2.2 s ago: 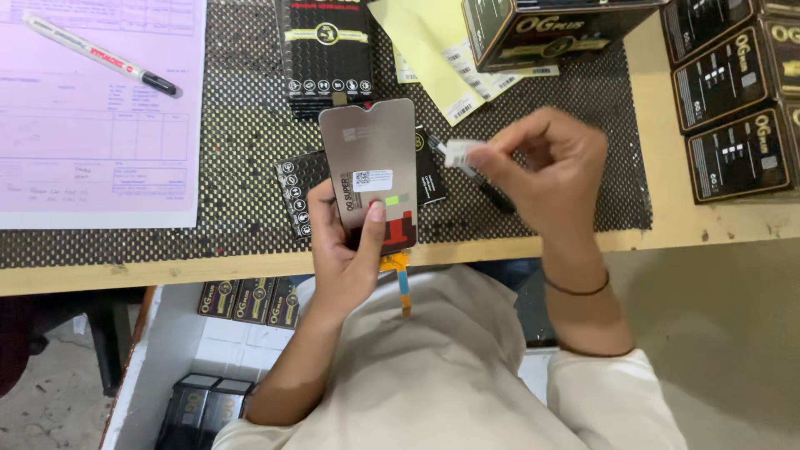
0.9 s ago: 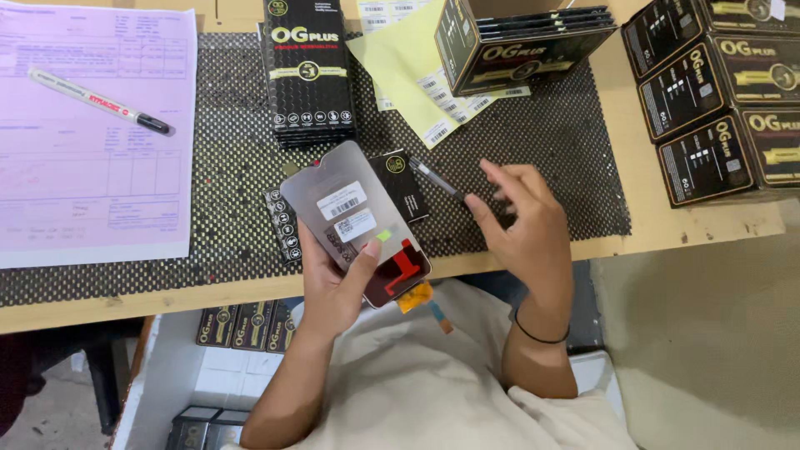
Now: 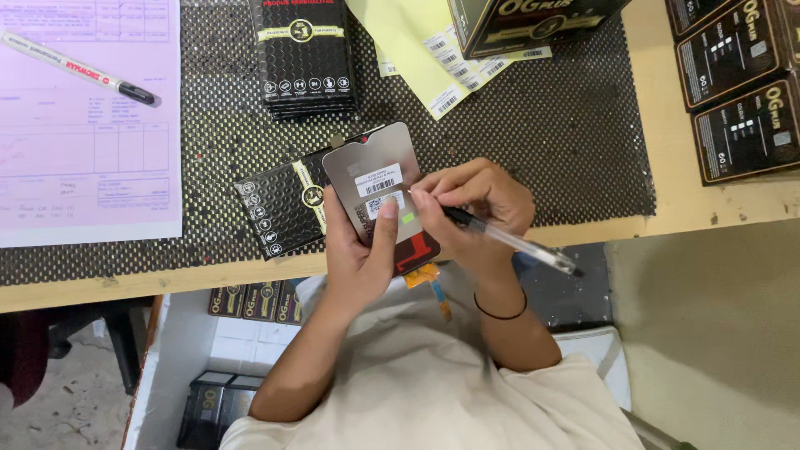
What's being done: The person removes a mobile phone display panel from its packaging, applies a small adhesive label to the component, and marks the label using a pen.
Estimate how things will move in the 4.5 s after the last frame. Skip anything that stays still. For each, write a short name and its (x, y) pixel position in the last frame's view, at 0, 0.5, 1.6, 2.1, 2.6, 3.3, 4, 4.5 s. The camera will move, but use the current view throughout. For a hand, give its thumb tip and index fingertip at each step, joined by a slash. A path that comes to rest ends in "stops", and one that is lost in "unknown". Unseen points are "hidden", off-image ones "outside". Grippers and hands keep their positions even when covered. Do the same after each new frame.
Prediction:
phone display panel with orange flex cable: (381, 198) (383, 198) (382, 199) (382, 199) (383, 202) (405, 226) (508, 161) (517, 163)
small white barcode label: (379, 180) (381, 184) (381, 186) (381, 186) (382, 189) (406, 203) (548, 140) (547, 156)
clear pen with black grip: (500, 234) (478, 227) (483, 231) (480, 231) (478, 236) (501, 157) (520, 146) (520, 146)
black OG Plus sleeve: (315, 198) (315, 198) (315, 198) (315, 198) (315, 198) (315, 198) (334, 210) (359, 215)
left hand: (389, 202)/(375, 183) (392, 206)/(374, 192) (386, 202)/(371, 188) (388, 206)/(374, 194) (387, 209)/(376, 195) (411, 220)/(398, 202) (393, 232)/(352, 145) (429, 243)/(390, 173)
right hand: (409, 195)/(440, 210) (411, 172)/(428, 201) (415, 169)/(433, 205) (414, 169)/(432, 208) (414, 172)/(434, 215) (482, 146)/(515, 122) (567, 161)/(592, 127) (558, 181)/(600, 152)

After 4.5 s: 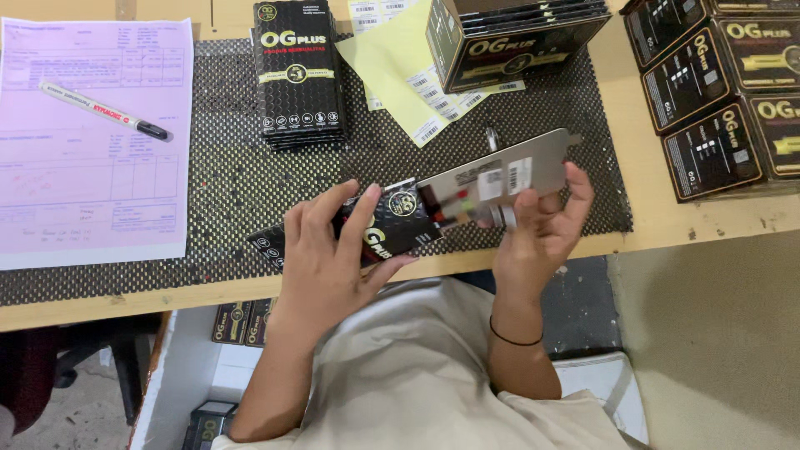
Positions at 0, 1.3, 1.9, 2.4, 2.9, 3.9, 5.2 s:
black OG Plus sleeve: (344, 229) (561, 3) (532, 2) outside (481, 39) outside (522, 1)
left hand: (413, 256)/(374, 192) outside (393, 141)/(398, 132) (372, 135)/(387, 120) (402, 123)/(358, 61) (407, 135)/(403, 119) (396, 130)/(392, 113)
right hand: (530, 198)/(569, 171) (557, 204)/(578, 173) (519, 129)/(515, 73) outside (544, 47)/(551, 38) outside (441, 122)/(449, 101)

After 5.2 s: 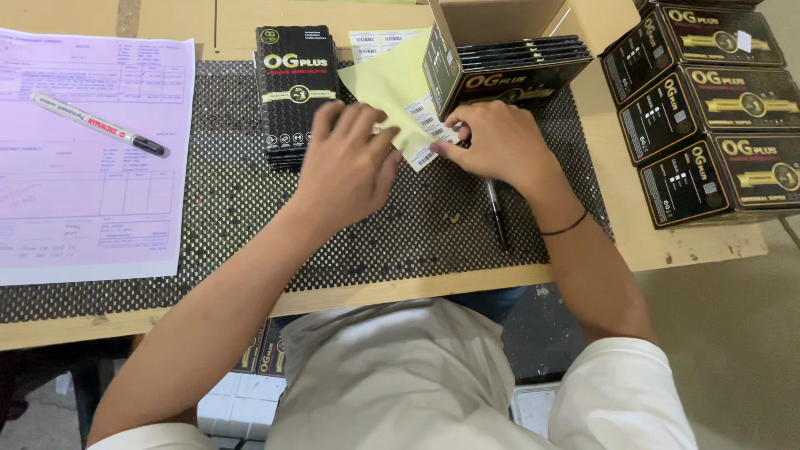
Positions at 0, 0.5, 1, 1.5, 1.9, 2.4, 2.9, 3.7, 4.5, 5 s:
black OG Plus sleeve: (299, 90) (284, 90) (384, 160) (363, 238) (346, 223) (338, 225) stops
phone display panel with orange flex cable: hidden hidden hidden hidden (522, 198) (428, 210) (405, 208) (415, 211) (406, 194) (390, 194)
left hand: (399, 155)/(394, 138) (251, 84)/(238, 94) (423, 221)/(359, 95) (372, 228)/(442, 195) (394, 277)/(378, 177) (387, 253)/(405, 230) (378, 250)/(379, 224) (412, 296)/(377, 227) (369, 300)/(380, 326) (407, 294)/(410, 292)
right hand: (440, 148)/(447, 129) (435, 114)/(445, 117) (438, 154)/(446, 128) (438, 234)/(423, 233) (608, 168)/(586, 204) (451, 225)/(467, 166) (409, 246)/(417, 256) (431, 255)/(426, 253) (424, 225)/(424, 259) (414, 228)/(413, 264)

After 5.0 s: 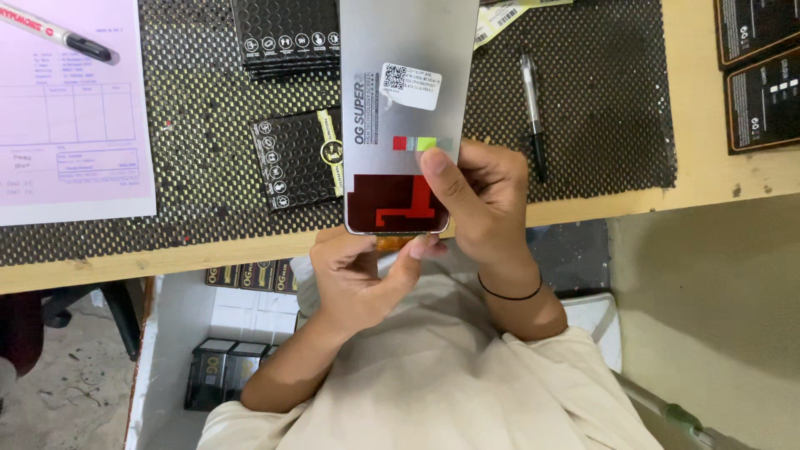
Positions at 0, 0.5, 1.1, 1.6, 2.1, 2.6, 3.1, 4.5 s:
phone display panel with orange flex cable: (404, 106) (451, 81) (486, 53) (477, 66) (431, 104) (400, 182) (407, 185) (376, 117)
left hand: (425, 239)/(429, 237) (429, 246)/(435, 233) (442, 304)/(443, 287) (473, 352)/(464, 319) (459, 264)/(451, 267) (440, 298)/(447, 264) (416, 274)/(438, 243) (381, 229)/(358, 206)
right hand: (436, 155)/(433, 201) (481, 118)/(465, 155) (519, 66)/(513, 125) (512, 78)/(496, 134) (472, 145)/(479, 203) (453, 195)/(465, 246) (450, 197)/(463, 246) (589, 248)/(600, 218)

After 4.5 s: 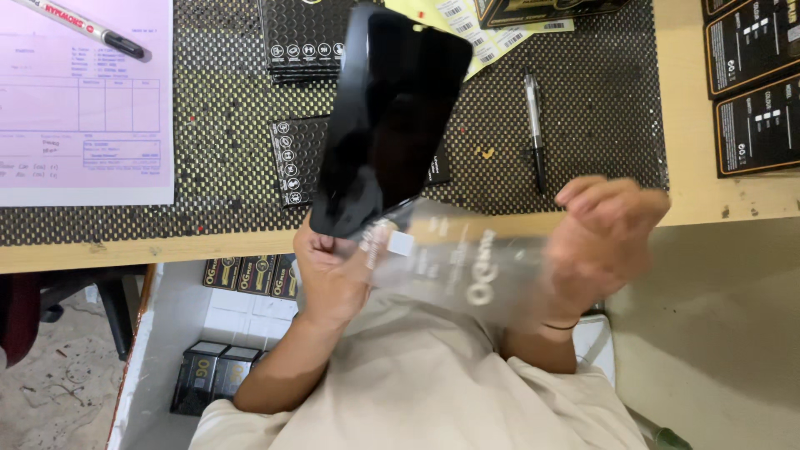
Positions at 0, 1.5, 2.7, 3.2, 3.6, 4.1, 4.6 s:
phone display panel with orange flex cable: (388, 125) (398, 144) (453, 213) (457, 186) (454, 160) (451, 166) (461, 198)
clear printed protective film: (456, 260) (442, 238) (462, 221) (472, 192) (454, 160) (451, 166) (461, 198)
left hand: (386, 230)/(365, 208) (386, 241)/(341, 169) (378, 194)/(416, 191) (383, 208)/(416, 192) (382, 204)/(412, 167) (381, 218)/(409, 185) (372, 223)/(409, 200)
right hand: (581, 253)/(592, 226) (543, 195)/(539, 215) (574, 201)/(572, 194) (585, 171)/(576, 177) (434, 236)/(427, 227) (454, 182)/(447, 179) (588, 180)/(602, 127)

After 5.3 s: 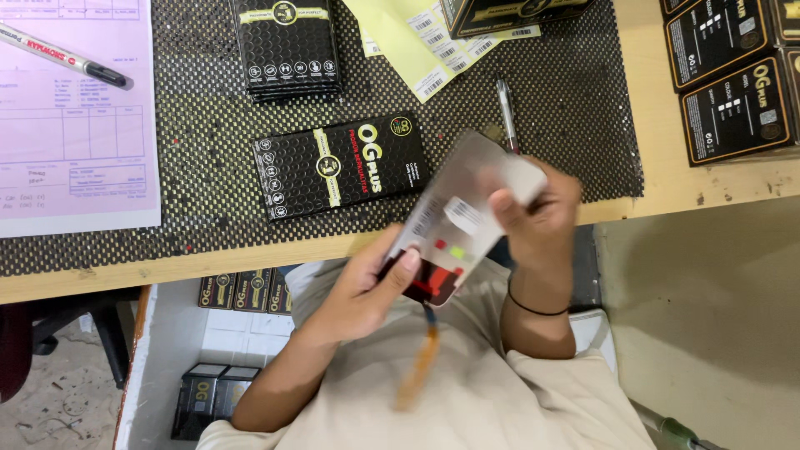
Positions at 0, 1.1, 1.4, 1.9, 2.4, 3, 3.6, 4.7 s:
phone display panel with orange flex cable: (460, 219) (424, 148) (413, 146) (473, 101) (491, 76) (325, 139) (348, 142) (354, 152)
small white barcode label: hidden hidden hidden hidden hidden (463, 47) (461, 44) (440, 145)
left hand: (409, 258)/(431, 255) (419, 263)/(434, 275) (430, 261)/(433, 256) (427, 265)/(432, 237) (425, 294)/(404, 222) (330, 166)/(323, 124) (349, 171)/(356, 144) (354, 174)/(360, 166)
right hand: (493, 196)/(493, 198) (453, 157)/(441, 180) (445, 162)/(433, 181) (505, 120)/(484, 140) (523, 92)/(513, 127) (456, 107)/(466, 69) (468, 57)/(469, 47) (433, 205)/(423, 154)

